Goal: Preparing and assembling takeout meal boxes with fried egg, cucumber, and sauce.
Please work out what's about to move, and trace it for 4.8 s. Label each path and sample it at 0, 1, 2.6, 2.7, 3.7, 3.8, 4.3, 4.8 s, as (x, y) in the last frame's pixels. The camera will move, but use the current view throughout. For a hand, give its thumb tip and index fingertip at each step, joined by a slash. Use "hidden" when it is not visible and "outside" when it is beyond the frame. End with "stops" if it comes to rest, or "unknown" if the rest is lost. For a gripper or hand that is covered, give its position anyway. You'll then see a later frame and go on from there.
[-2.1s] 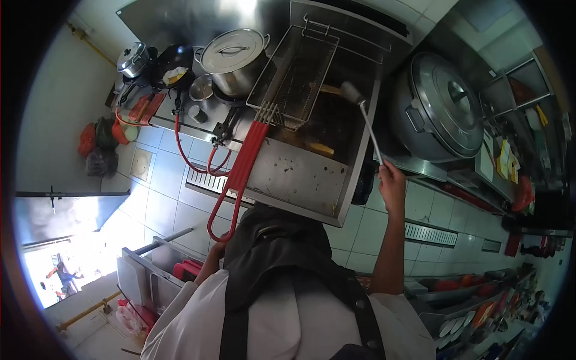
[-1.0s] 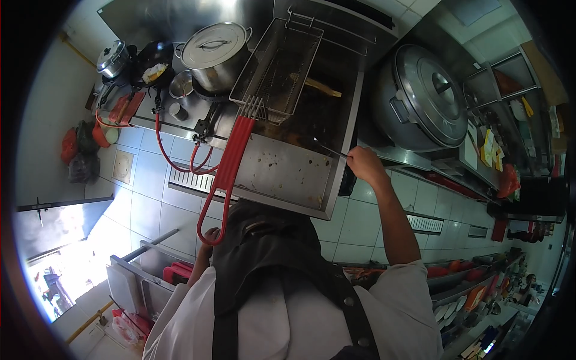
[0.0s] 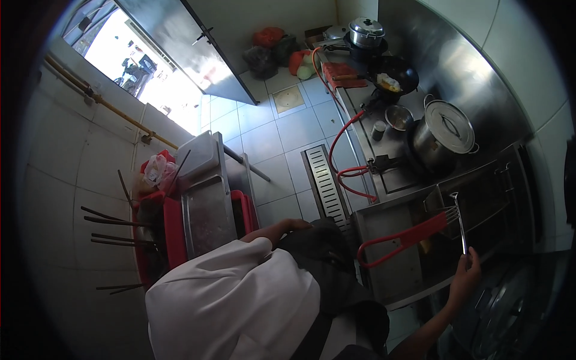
long metal spatula: (461, 225) hidden hidden hidden (453, 192) stops
dark metal door: (184, 47) (184, 47) (182, 14) (223, 19) stops
left hand: (312, 227)/(311, 229) (284, 81)/(286, 79) (220, 51)/(212, 44) (260, 64)/(256, 60) (270, 79)/(272, 81) (291, 61)/(296, 61) (301, 77)/(301, 82) (335, 82)/(335, 89)
right hand: (466, 257)/(472, 248) (315, 108)/(323, 110) (277, 27)/(279, 29) (288, 40)/(289, 42) (302, 94)/(306, 98) (309, 106)/(311, 110) (357, 141)/(359, 144) (314, 149)/(318, 151)

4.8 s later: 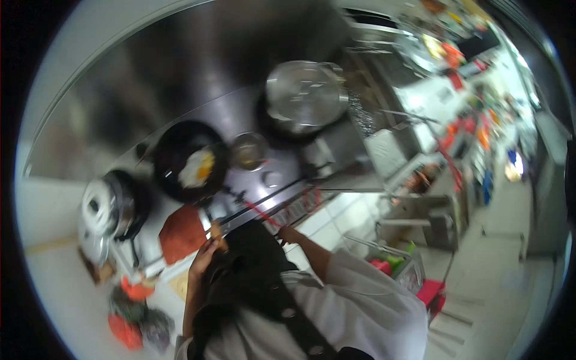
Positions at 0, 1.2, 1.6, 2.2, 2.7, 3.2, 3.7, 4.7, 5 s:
long metal spatula: (407, 115) (402, 113) (431, 111) (254, 146) (236, 143) (237, 154) (220, 175) (231, 182) (223, 177)
left hand: (217, 246)/(221, 243) (243, 255)/(245, 254) (252, 267)/(251, 265) (242, 261)/(241, 258) (243, 302)/(246, 300) (222, 295)/(223, 293) (223, 301)/(223, 299) (219, 295)/(219, 293) (222, 294)/(222, 291)
right hand: (282, 244)/(282, 239) (437, 122)/(437, 117) (455, 124)/(458, 124) (305, 152)/(304, 146) (260, 133)/(262, 129) (263, 145)/(267, 143) (243, 180)/(244, 181) (262, 200)/(258, 190) (251, 200)/(246, 189)

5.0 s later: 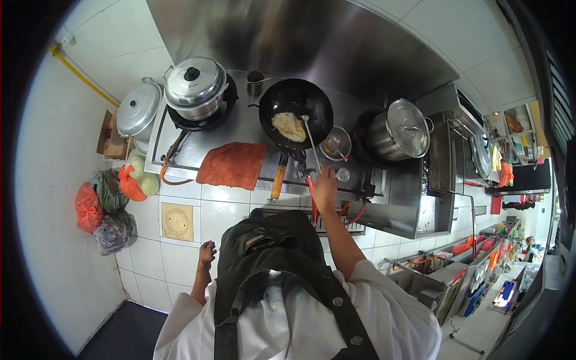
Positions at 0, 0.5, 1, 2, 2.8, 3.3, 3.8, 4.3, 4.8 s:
long metal spatula: (311, 142) (295, 143) (295, 143) (295, 143) (295, 143) (295, 143) hidden hidden hidden
left hand: (213, 242)/(214, 241) (277, 217)/(278, 210) (286, 193)/(289, 184) (376, 236)/(368, 230) (308, 218)/(300, 212) (288, 191)/(282, 175) (345, 262)/(341, 257) (401, 220)/(401, 216) (460, 191)/(459, 187)
right hand: (319, 175)/(322, 164) (324, 233)/(328, 222) (347, 271)/(348, 267) (415, 242)/(415, 240) (433, 244)/(431, 241) (426, 274)/(425, 271) (416, 258)/(414, 255) (455, 215)/(453, 212) (460, 237)/(456, 234)

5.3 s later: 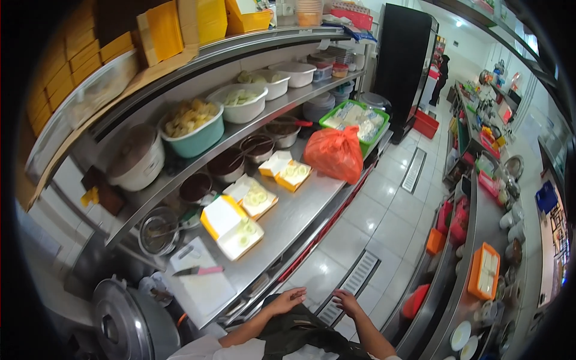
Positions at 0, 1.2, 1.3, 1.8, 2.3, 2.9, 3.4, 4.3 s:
clear plastic sauce cup: hidden hidden hidden hidden hidden (320, 124) (305, 186) (324, 151)
left hand: (303, 297)/(304, 288) (304, 215)/(299, 218) (304, 216)/(299, 219) (304, 218)/(299, 220) (308, 217)/(303, 219) (313, 158)/(304, 157) (306, 195)/(301, 194) (309, 197)/(300, 188)
right hand: (336, 295)/(334, 293) (303, 63)/(299, 58) (301, 63)/(297, 58) (300, 65)/(295, 59) (301, 57)/(297, 52) (324, 135)/(308, 129) (312, 192)/(300, 185) (308, 67)/(303, 61)

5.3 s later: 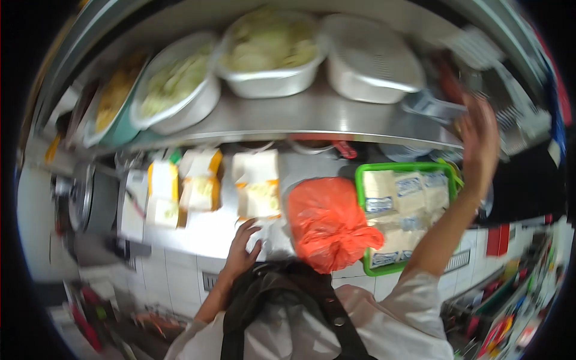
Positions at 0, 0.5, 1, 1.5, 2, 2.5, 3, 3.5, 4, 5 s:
clear plastic sauce cup: (268, 241) (232, 228) (202, 230) (241, 177) (254, 162) (255, 161) (251, 161) (249, 161) (252, 160) (226, 214)
metal sauce spoon: hidden hidden (268, 125) (263, 130) (266, 137) (259, 160) (272, 132) (269, 134) (258, 158) (260, 142)
left hand: (261, 243)/(260, 228) (236, 245)/(231, 215) (202, 232)/(201, 214) (232, 173)/(241, 167) (245, 156)/(252, 154) (247, 156)/(256, 153) (245, 160)/(254, 153) (243, 159)/(251, 153) (244, 157)/(255, 151) (213, 211)/(227, 195)
right hand: (480, 117)/(473, 104) (249, 203)/(250, 218) (268, 118)/(268, 108) (268, 118)/(267, 109) (276, 138)/(278, 141) (280, 168)/(275, 160) (282, 140)/(283, 135) (277, 136)/(280, 141) (278, 164)/(272, 158) (231, 213)/(230, 194)

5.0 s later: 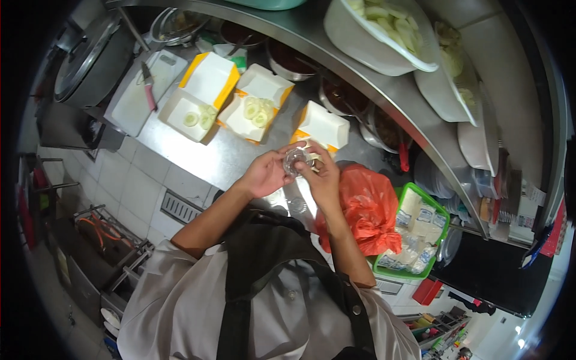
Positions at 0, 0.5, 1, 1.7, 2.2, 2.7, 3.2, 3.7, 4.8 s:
clear plastic sauce cup: (295, 162) (232, 171) (231, 170) (316, 168) stops
clear plastic sauce cup: (277, 176) (277, 176) (277, 176) (277, 176) (270, 165) (270, 164) (293, 149) (323, 113) (317, 112)
metal sauce spoon: (353, 110) (353, 110) (353, 110) (353, 110) (353, 110) (355, 111) (355, 106) (360, 120) (354, 111)
left hand: (281, 152)/(301, 142) (227, 168)/(228, 166) (229, 172)/(227, 165) (261, 169)/(263, 161) (247, 152)/(251, 137) (261, 145)/(275, 153) (287, 135)/(296, 136) (317, 103)/(326, 103) (309, 104)/(318, 100)
right hand: (300, 164)/(309, 143) (235, 166)/(239, 161) (236, 166)/(240, 164) (324, 162)/(324, 156) (280, 170)/(278, 165) (363, 122)/(366, 115) (358, 117)/(359, 111) (366, 135)/(364, 132) (361, 118)/(363, 113)

